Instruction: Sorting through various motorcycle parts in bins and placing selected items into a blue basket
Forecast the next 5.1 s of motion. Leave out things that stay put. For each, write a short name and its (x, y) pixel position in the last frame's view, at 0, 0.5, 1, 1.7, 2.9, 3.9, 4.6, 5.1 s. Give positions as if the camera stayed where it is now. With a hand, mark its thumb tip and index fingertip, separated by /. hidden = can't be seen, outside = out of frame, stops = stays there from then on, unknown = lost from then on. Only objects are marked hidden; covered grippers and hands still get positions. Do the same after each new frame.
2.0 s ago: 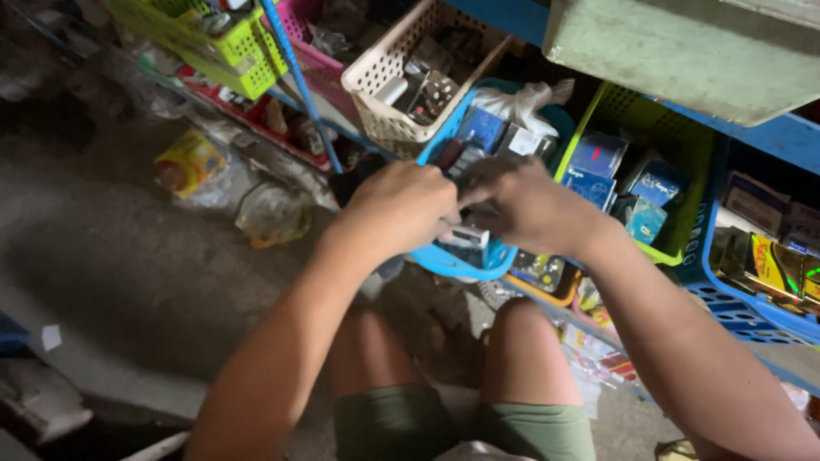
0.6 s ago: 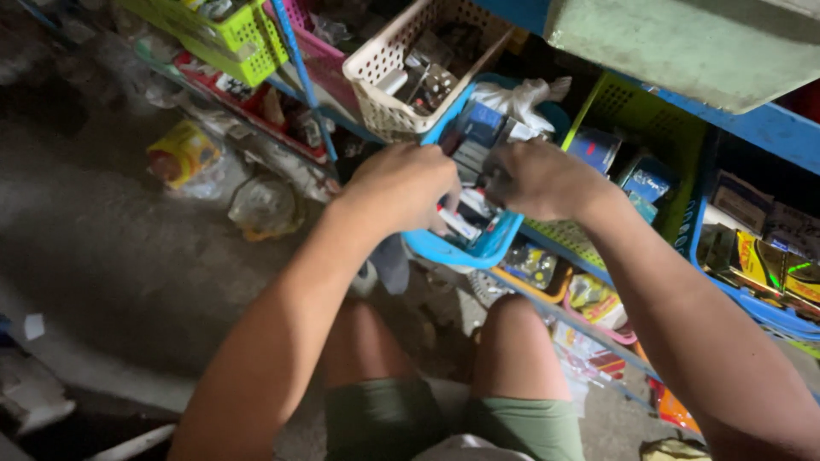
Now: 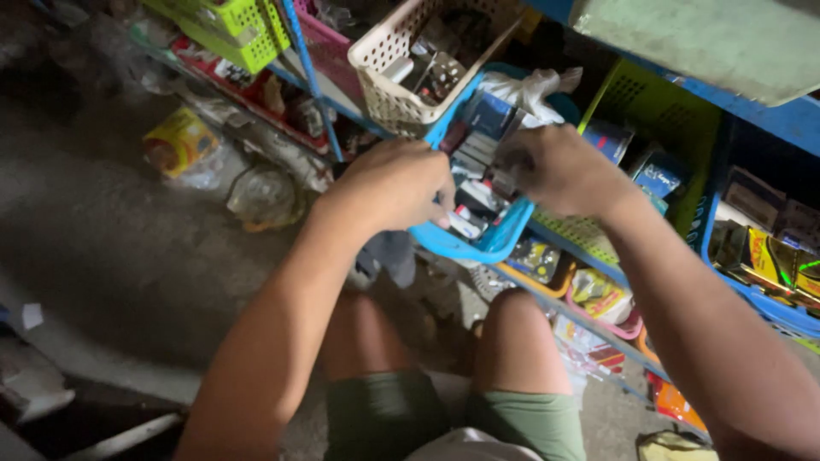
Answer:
left hand: (442, 222)/(437, 217) (442, 224)/(438, 216) (445, 194)/(462, 182) (427, 165)/(447, 168) (417, 167)/(432, 163) (429, 170)/(444, 172) (420, 171)/(430, 166) (425, 172)/(425, 166)
right hand: (513, 181)/(505, 167) (486, 187)/(494, 185) (465, 227)/(471, 171) (461, 221)/(487, 141) outside unknown

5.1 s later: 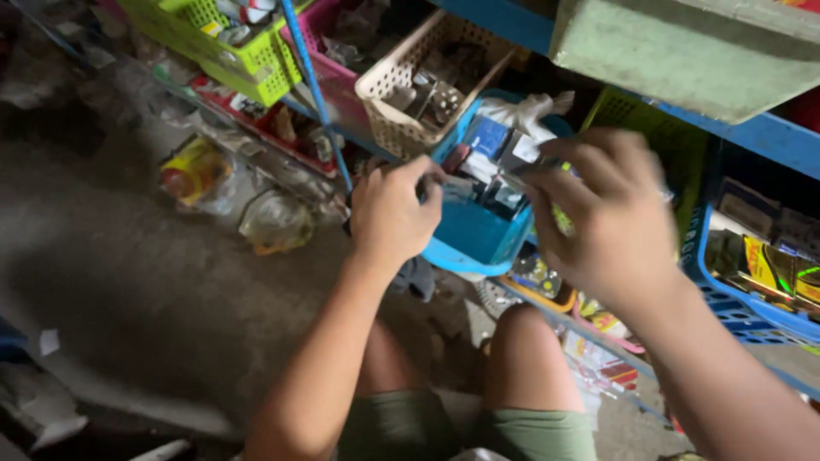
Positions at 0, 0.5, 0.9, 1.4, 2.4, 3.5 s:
bunch of dark labeled boxes: (502, 145) (502, 145) (488, 142) (488, 151) (450, 201) (488, 201)
left hand: (433, 190)/(432, 184) (422, 191)/(434, 184) (419, 191)/(434, 183) (421, 190)/(436, 185) (419, 179)/(424, 161) (420, 181)/(429, 175)
right hand: (540, 188)/(534, 179) (499, 184)/(528, 151) (484, 141)/(495, 122) (469, 166)/(477, 128) (428, 205)/(441, 155) (485, 229)/(508, 168)

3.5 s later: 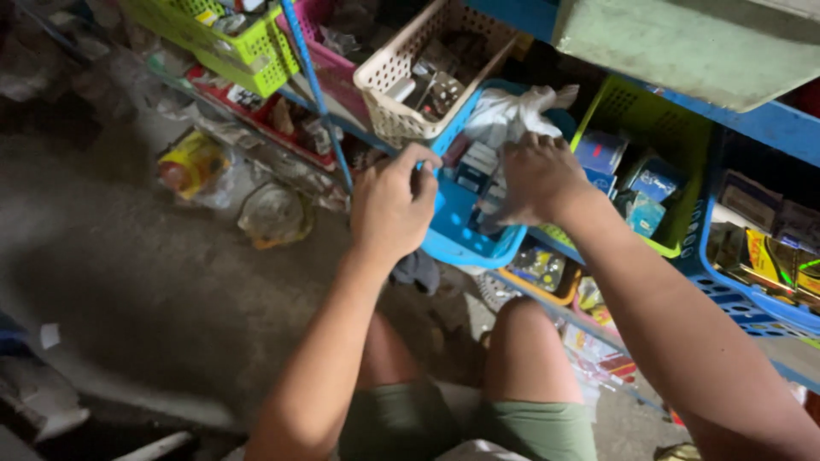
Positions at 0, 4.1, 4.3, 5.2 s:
right hand: (492, 223)/(515, 160) (797, 328)/outside (527, 192)/(519, 151) (508, 189)/(492, 149)

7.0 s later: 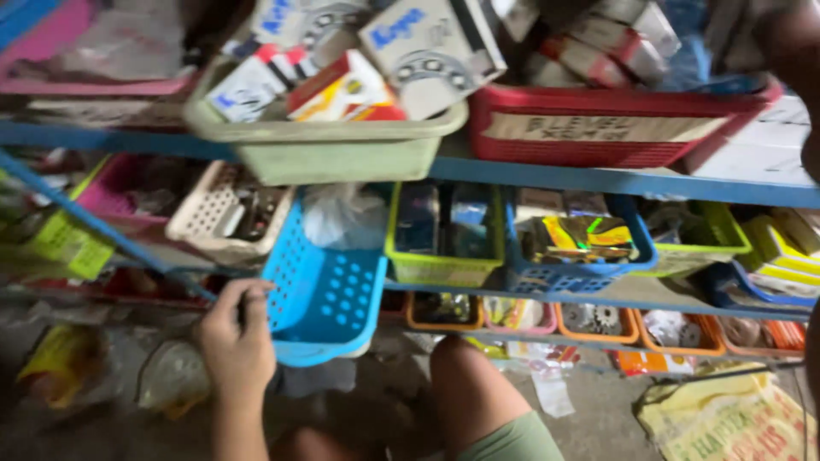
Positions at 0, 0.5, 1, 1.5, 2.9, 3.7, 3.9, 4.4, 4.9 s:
white plastic-wrapped package: (343, 215) (343, 215) (343, 215) (332, 217) (333, 241) (328, 252) (328, 236) (334, 227) (340, 225)
left hand: (258, 297)/(270, 289) (256, 298)/(270, 292) (268, 294)/(281, 290) (264, 300)/(269, 290) (253, 301)/(263, 295) (260, 306)/(271, 300) (259, 306)/(268, 302) (265, 298)/(270, 292) (272, 274)/(278, 268)

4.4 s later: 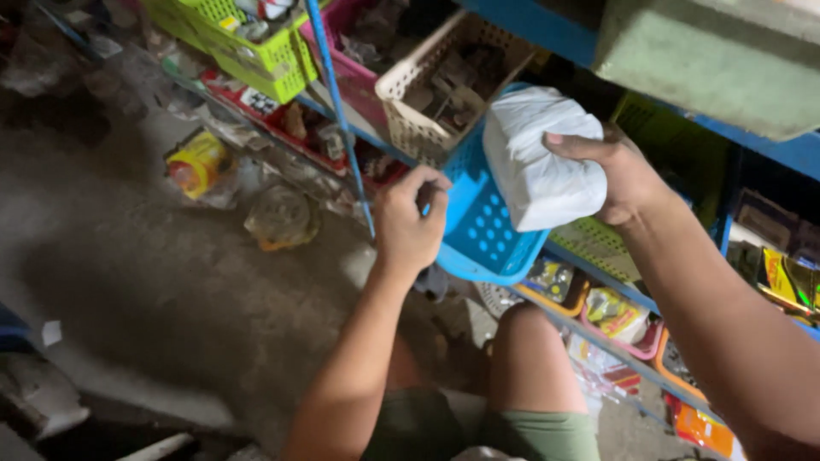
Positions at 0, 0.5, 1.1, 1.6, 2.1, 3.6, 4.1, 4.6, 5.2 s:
light blue plastic basket: (497, 195) (507, 187) (525, 164) (547, 184) stops
white plastic-wrapped package: (543, 159) (566, 160) (599, 175) (577, 226) (664, 297) hidden hidden outside hidden
left hand: (440, 198)/(448, 194) (457, 178)/(464, 174) (525, 204)/(510, 185) (595, 280)/(539, 214) (653, 350)/(605, 251) (429, 325)/(429, 327) (437, 337)/(439, 340) (452, 330)/(454, 340) (517, 262)/(502, 219)
right hand: (543, 144)/(547, 145) (557, 156)/(569, 131) (644, 144)/(615, 139) (622, 208)/(604, 183) (727, 272)/(697, 261) unknown

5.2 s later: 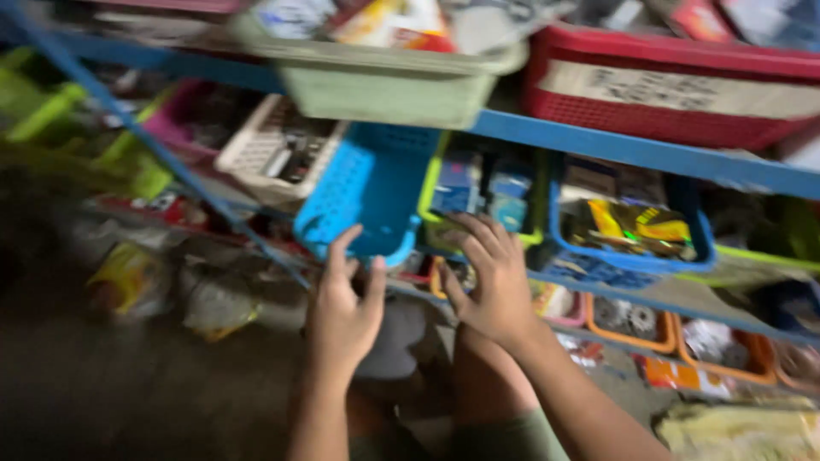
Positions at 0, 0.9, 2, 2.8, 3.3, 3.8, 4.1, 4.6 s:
light blue plastic basket: (365, 192) (354, 216) (336, 285) (281, 279) (274, 305) (337, 320) (328, 334) (330, 335)
dark gray cloth: (395, 339) hidden (326, 448) (358, 430) (407, 373) (434, 301) (427, 291) (383, 303)
left hand: (382, 265)/(365, 231) (375, 299)/(371, 291) (221, 392)/(278, 373) (336, 375)/(312, 346) (373, 357)/(349, 330) (357, 347)/(379, 325) (272, 422)/(268, 364) (275, 409)/(264, 389)
right hand: (438, 264)/(444, 240) (426, 293)/(442, 258) (382, 363)/(357, 353) (436, 314)/(422, 304) (428, 310)/(425, 308) (425, 288)/(438, 292) (413, 291)/(429, 277) (394, 293)/(413, 251)

